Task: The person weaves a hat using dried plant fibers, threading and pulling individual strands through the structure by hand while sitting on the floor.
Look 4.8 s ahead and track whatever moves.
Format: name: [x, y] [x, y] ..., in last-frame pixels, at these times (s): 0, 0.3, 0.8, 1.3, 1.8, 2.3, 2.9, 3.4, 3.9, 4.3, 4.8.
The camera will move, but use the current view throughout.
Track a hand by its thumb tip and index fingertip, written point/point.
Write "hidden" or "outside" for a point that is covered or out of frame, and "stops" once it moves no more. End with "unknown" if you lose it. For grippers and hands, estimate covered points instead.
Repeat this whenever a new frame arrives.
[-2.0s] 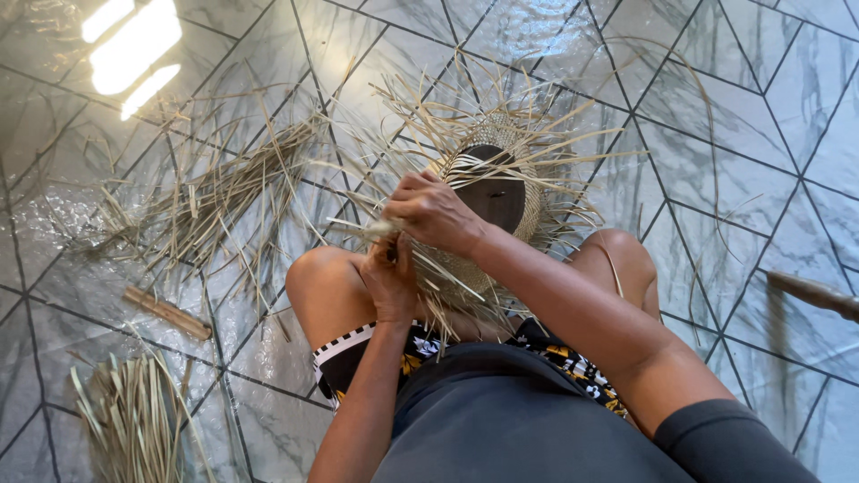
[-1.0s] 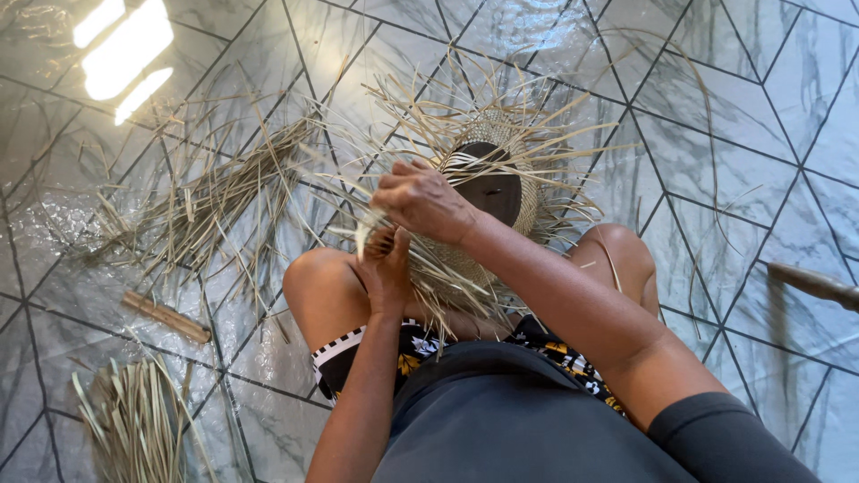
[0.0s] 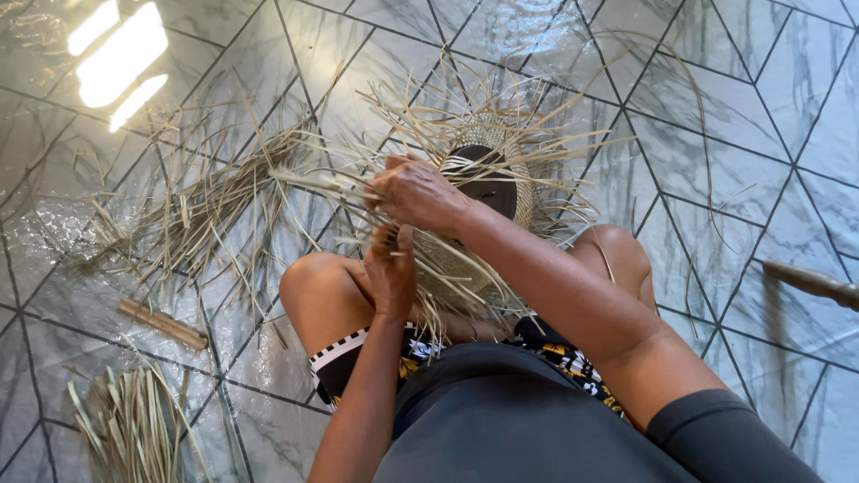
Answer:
left hand: [407, 227]/[406, 233] [396, 218]/[399, 221] [409, 218]/[405, 241] [403, 214]/[405, 230] [403, 207]/[408, 218] [407, 217]/[402, 233] [409, 208]/[409, 210] [412, 209]/[409, 219] [409, 205]/[410, 221] [410, 208]/[403, 210] [412, 210]/[408, 221]
right hand: [377, 208]/[374, 205] [399, 220]/[396, 212] [412, 235]/[406, 230] [397, 216]/[396, 210] [424, 235]/[420, 236] [378, 191]/[378, 196] [426, 230]/[419, 228] [428, 228]/[421, 227] [412, 198]/[421, 192] [427, 240]/[435, 232] [457, 258]/[452, 248]

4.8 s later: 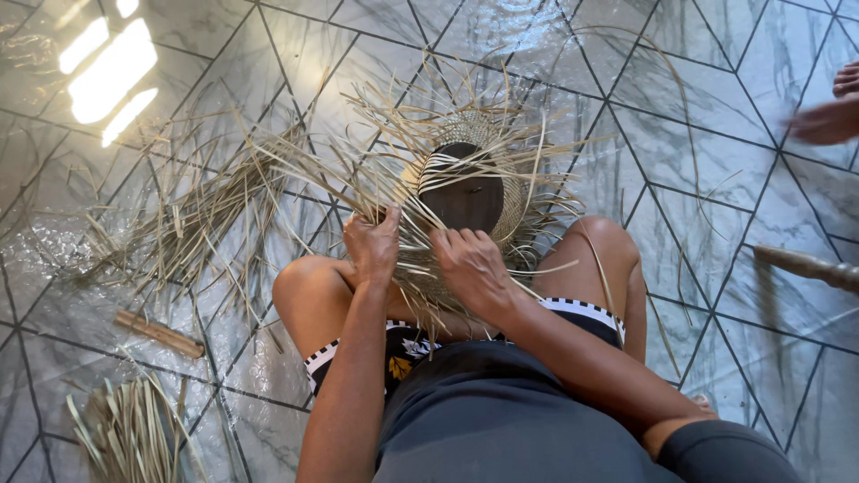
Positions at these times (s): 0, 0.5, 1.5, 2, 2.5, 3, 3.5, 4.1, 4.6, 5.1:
partly woven straw hat on a dark form: [459, 201] [461, 205] [459, 219] [445, 244] [437, 225] [427, 223] [429, 215] [434, 211] [435, 209] [444, 209]
thin dried fiber strand: hidden hidden hidden [381, 244] [363, 272] [362, 273] [352, 285] [376, 239] [378, 229] [403, 191]
left hand: [397, 209]/[394, 220] [394, 214]/[389, 226] [394, 210]/[390, 223] [379, 247]/[384, 250] [362, 280]/[359, 274] [338, 320]/[340, 318] [321, 336]/[321, 333] [362, 258]/[370, 254] [372, 252]/[371, 243] [369, 248]/[372, 242]
right hand: [442, 254]/[437, 244] [515, 311]/[515, 306] [556, 260]/[542, 245] [392, 242]/[389, 242] [360, 267]/[365, 263] [400, 209]/[401, 209] [389, 210]/[392, 207] [388, 210]/[391, 208] [389, 209]/[391, 207] [436, 137]/[435, 137]

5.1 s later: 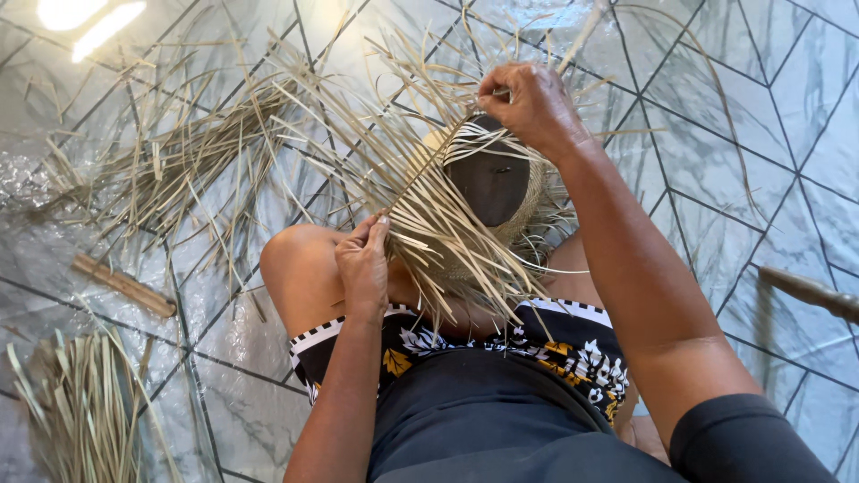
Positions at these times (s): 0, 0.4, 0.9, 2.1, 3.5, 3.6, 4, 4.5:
long curved dried fiber strand: [722, 97] [722, 97] [722, 97] [722, 97] [722, 97] [722, 97] [722, 97] [790, 127]
thin dried fiber strand: [432, 158] [454, 140] [457, 136] hidden hidden hidden hidden hidden
few loose dried fiber strands: hidden hidden hidden [258, 157] [207, 174] [206, 160] [215, 153] [211, 162]
left hand: [384, 219]/[388, 212] [380, 220]/[380, 213] [380, 217]/[381, 210] [278, 195]/[279, 194] [229, 221]/[226, 209] [237, 222]/[230, 202] [233, 218]/[227, 198] [239, 223]/[233, 199]
right hand: [480, 100]/[479, 100] [533, 59]/[533, 59] [545, 48]/[546, 47] [662, 270]/[657, 268] [659, 194]/[649, 201] [674, 206]/[667, 209] [677, 291]/[688, 294] [723, 221]/[725, 218]

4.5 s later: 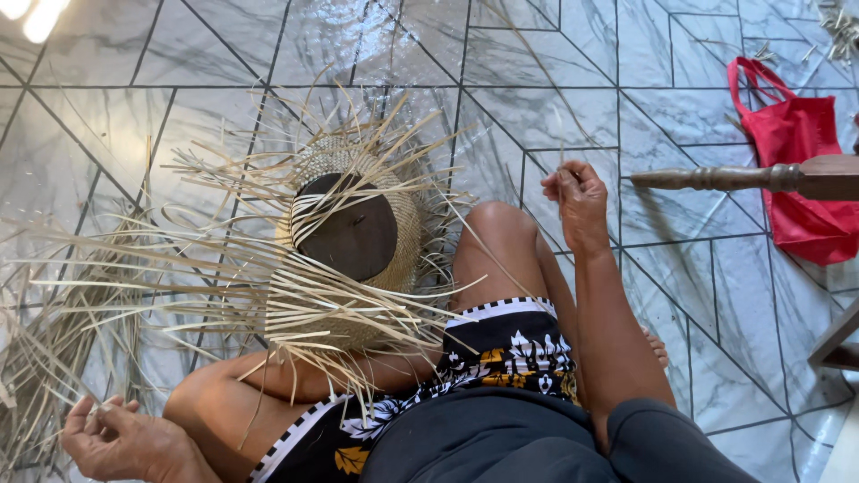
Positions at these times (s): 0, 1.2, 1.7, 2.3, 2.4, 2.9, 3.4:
long curved dried fiber strand: [552, 83] [456, 83] [460, 76] [449, 67] [451, 60] [471, 62] [498, 70]
few loose dried fiber strands: [40, 376] [88, 396] [111, 436] [40, 389] [73, 325] hidden hidden
pale dried fiber strand: hidden hidden hidden hidden hidden [114, 262] outside
left hand: [109, 416]/[88, 398] [110, 436]/[104, 435] [135, 472]/[129, 469] [83, 403]/[81, 392] [89, 359]/[89, 341] [138, 276]/[145, 264] outside
right hand: [562, 173]/[562, 169] [492, 175]/[489, 174] [496, 172]/[493, 171] [500, 171]/[494, 169] [502, 171]/[497, 168] [533, 169]/[527, 165] [545, 215]/[545, 207]

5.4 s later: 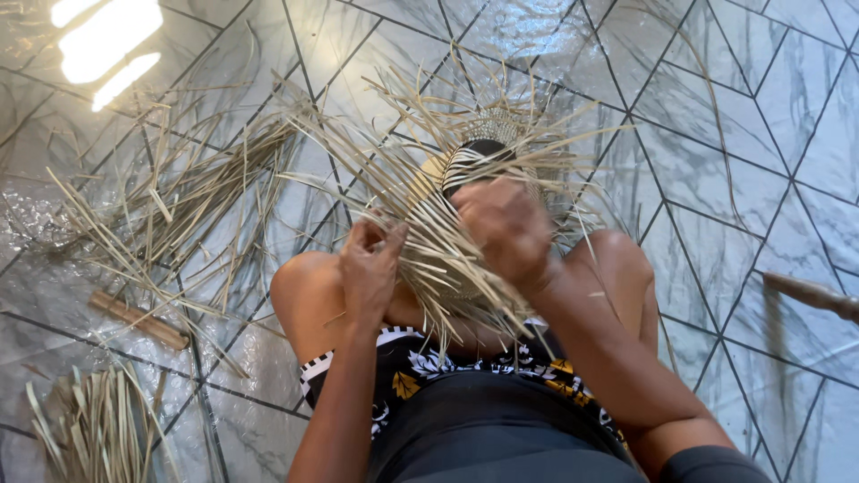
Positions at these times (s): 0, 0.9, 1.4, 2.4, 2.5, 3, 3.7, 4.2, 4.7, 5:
pale dried fiber strand: [369, 217] [513, 281] [569, 272] [386, 263] [387, 264] [390, 241] [389, 252] [387, 253] [396, 229] [398, 228]
left hand: [397, 226]/[387, 218] [517, 338]/[531, 363] [432, 328]/[433, 339] [377, 272]/[370, 250] [386, 269]/[381, 246] [374, 241]/[398, 236] [361, 293]/[360, 294] [355, 287]/[344, 281] [382, 250]/[388, 244] [385, 244]/[388, 240]
right hand: [479, 214]/[471, 230] [567, 312]/[551, 318] [768, 191]/[759, 190] [790, 86]/[728, 67] [526, 120]/[514, 136] [403, 237]/[405, 234] [432, 200]/[439, 197] [409, 216]/[417, 215] stops

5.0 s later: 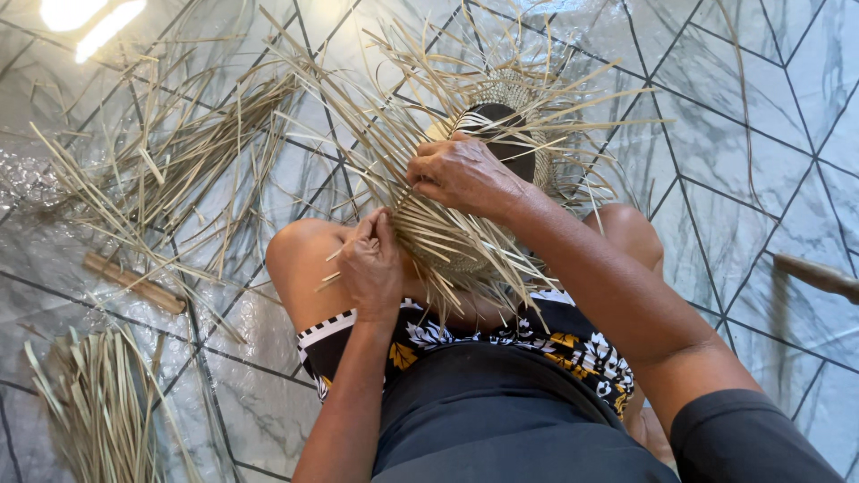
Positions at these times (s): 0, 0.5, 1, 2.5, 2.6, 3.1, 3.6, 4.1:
pale dried fiber strand: [400, 197] [434, 160] [447, 155] hidden hidden hidden hidden hidden
right hand: [413, 190]/[419, 186] [478, 124]/[477, 125] [508, 95]/[517, 106] [424, 209]/[454, 211] [423, 208]/[453, 209] [423, 207]/[452, 208] [423, 207]/[433, 164] [378, 209]/[381, 213]

